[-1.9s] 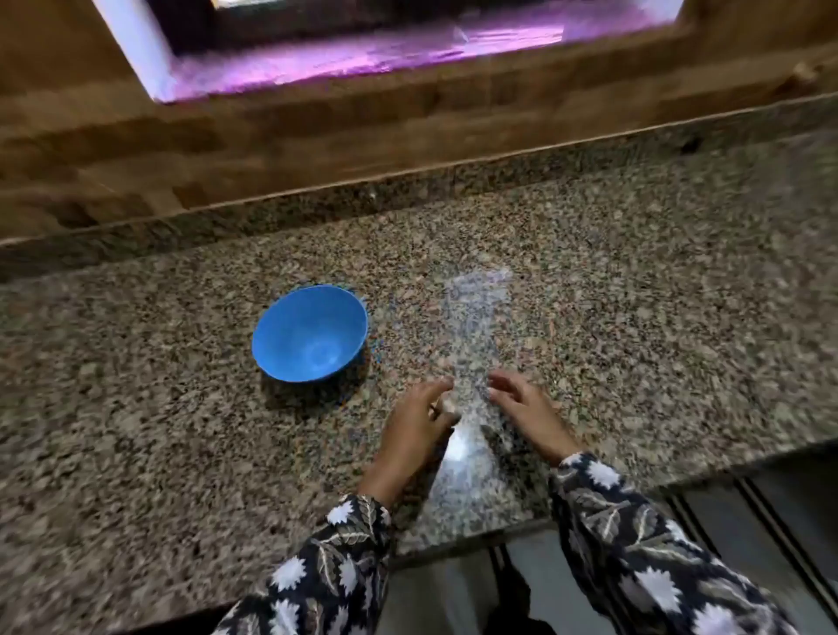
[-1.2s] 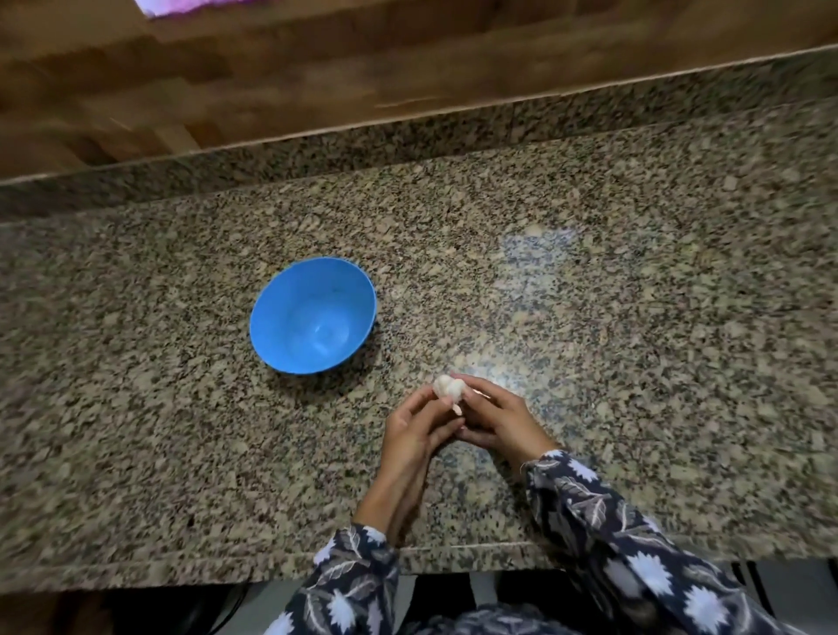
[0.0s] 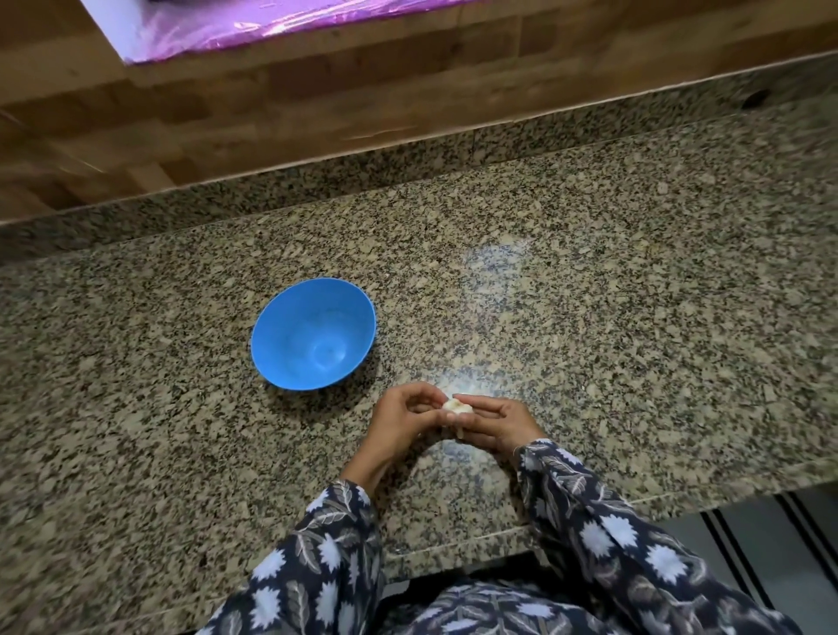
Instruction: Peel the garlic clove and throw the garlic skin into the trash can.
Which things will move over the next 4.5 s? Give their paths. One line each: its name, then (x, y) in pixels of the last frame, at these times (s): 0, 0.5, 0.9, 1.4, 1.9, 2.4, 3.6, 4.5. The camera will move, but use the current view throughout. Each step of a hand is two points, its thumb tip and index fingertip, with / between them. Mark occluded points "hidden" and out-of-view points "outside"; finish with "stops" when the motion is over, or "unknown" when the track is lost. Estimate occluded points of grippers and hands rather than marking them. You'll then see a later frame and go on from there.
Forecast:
white garlic bulb: (457, 408) (459, 405) (465, 400) (494, 383) stops
small garlic clove: hidden hidden (426, 397) (417, 416) (406, 419) hidden hidden (426, 424)
left hand: (454, 419)/(448, 404) (454, 410)/(444, 411) (430, 402)/(429, 389) (428, 411)/(423, 401) (413, 422)/(406, 415) (426, 430)/(423, 430) (426, 424)/(427, 430) (423, 428)/(426, 421)
right hand: (454, 421)/(449, 401) (457, 410)/(450, 392) (468, 404)/(462, 389) (490, 396)/(493, 371) (474, 398)/(476, 368) (445, 432)/(440, 412) (443, 422)/(434, 402) (426, 424)/(420, 427)

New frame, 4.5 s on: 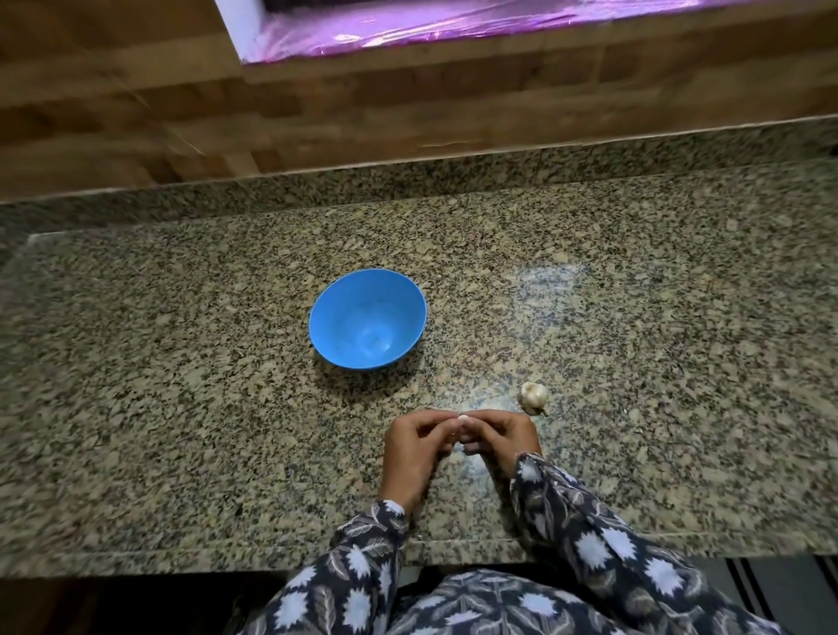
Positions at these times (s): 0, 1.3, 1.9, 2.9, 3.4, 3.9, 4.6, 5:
small garlic clove: (462, 420) (462, 424) (468, 421) (466, 419) (434, 408) (447, 418) (454, 420) (456, 425)
left hand: (459, 422)/(463, 416) (453, 414)/(461, 416) (470, 430)/(467, 403) (461, 423)/(460, 411) (431, 414)/(435, 407) (445, 420)/(448, 411) (455, 424)/(453, 409) (457, 430)/(455, 413)
right hand: (461, 421)/(455, 422) (465, 425)/(455, 421) (472, 423)/(466, 423) (472, 419)/(465, 421) (477, 415)/(468, 420) (443, 420)/(445, 414) (453, 421)/(446, 419) (460, 424)/(449, 423)

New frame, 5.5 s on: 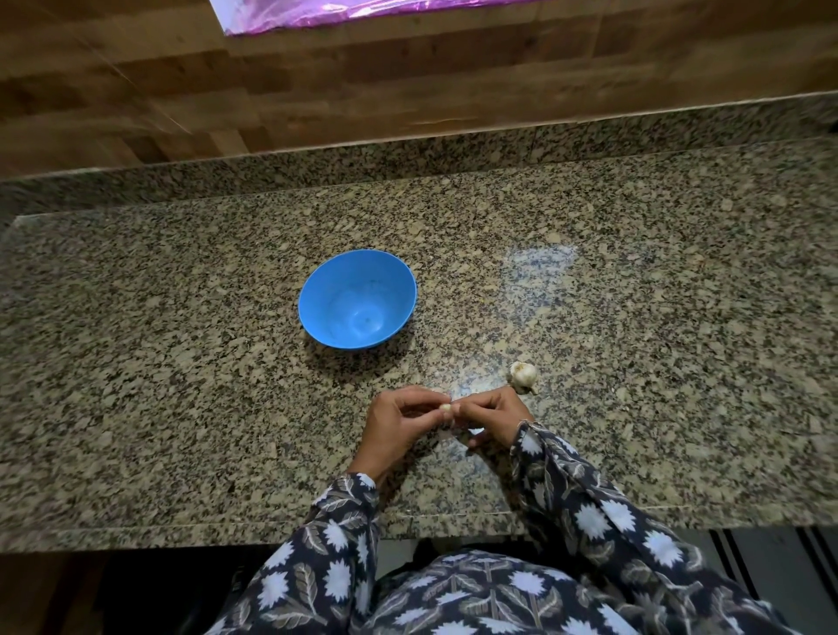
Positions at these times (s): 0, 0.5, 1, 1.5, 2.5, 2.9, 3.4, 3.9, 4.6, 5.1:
left hand: (450, 414)/(449, 396) (445, 417)/(446, 396) (450, 424)/(451, 402) (447, 423)/(448, 404) (450, 429)/(449, 411) (449, 424)/(447, 405) (442, 417)/(437, 401) (445, 423)/(449, 409) (448, 429)/(445, 415) (443, 419)/(443, 404)

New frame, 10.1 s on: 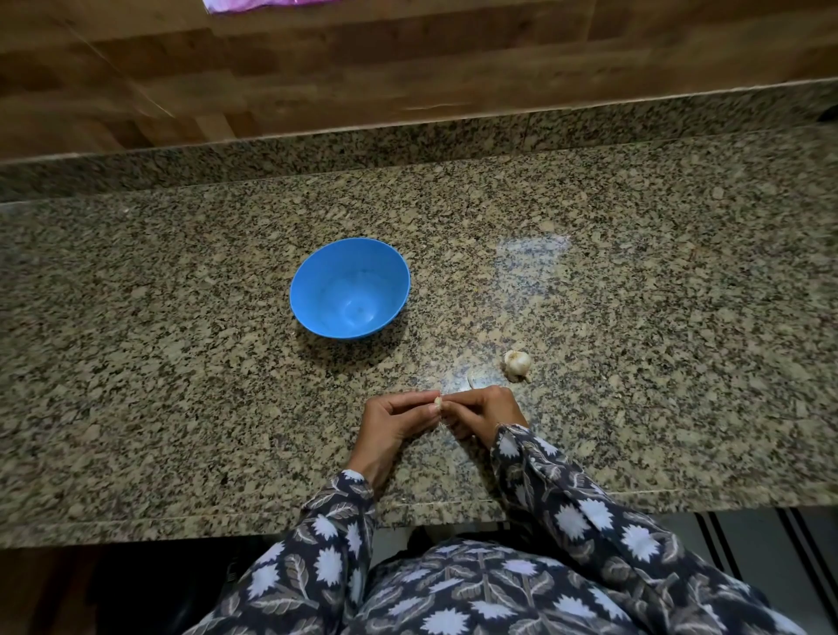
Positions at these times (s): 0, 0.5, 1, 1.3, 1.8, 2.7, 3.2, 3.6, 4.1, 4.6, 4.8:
right hand: (441, 403)/(438, 395) (441, 404)/(438, 395) (443, 403)/(442, 397) (457, 396)/(448, 408) (439, 401)/(438, 397) (441, 406)/(437, 398) (453, 402)/(444, 405) (444, 400)/(444, 394) stops

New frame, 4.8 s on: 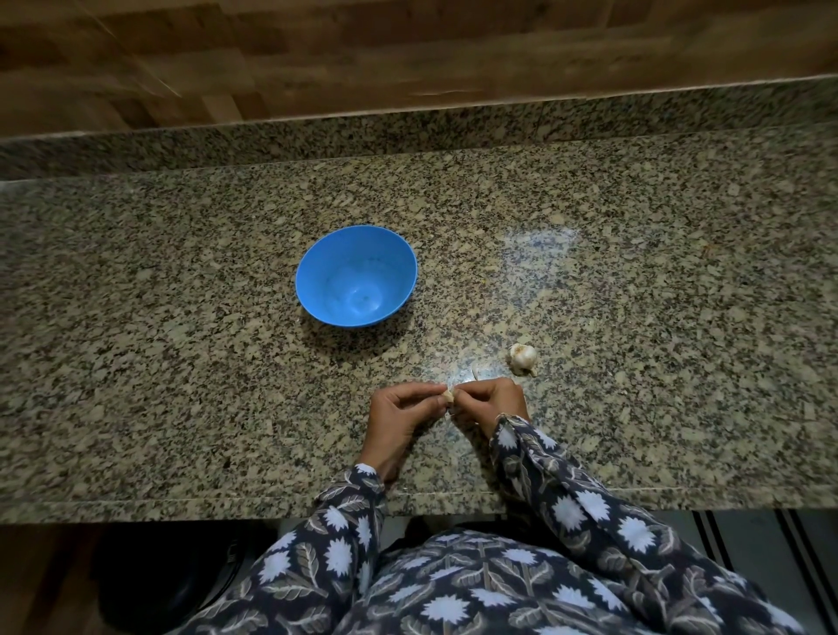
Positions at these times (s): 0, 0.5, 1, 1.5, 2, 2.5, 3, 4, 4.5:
small garlic clove: (448, 394) (441, 386) (446, 387) (447, 389) (442, 383) (437, 377) (447, 383) (425, 377) (389, 381)
left hand: (445, 402)/(445, 389) (437, 393)/(436, 379) (445, 391)/(445, 380) (443, 391)/(444, 378) (444, 391)/(443, 374) (436, 386)/(436, 369) (448, 389)/(446, 374) (422, 383)/(421, 366) (334, 385)/(329, 367)
right hand: (448, 393)/(441, 390) (457, 378)/(455, 393) (444, 386)/(442, 387) (450, 386)/(444, 389) (451, 384)/(449, 383) (453, 377)/(455, 385) (447, 380)/(447, 383) (452, 384)/(454, 386) (469, 391)/(469, 395)

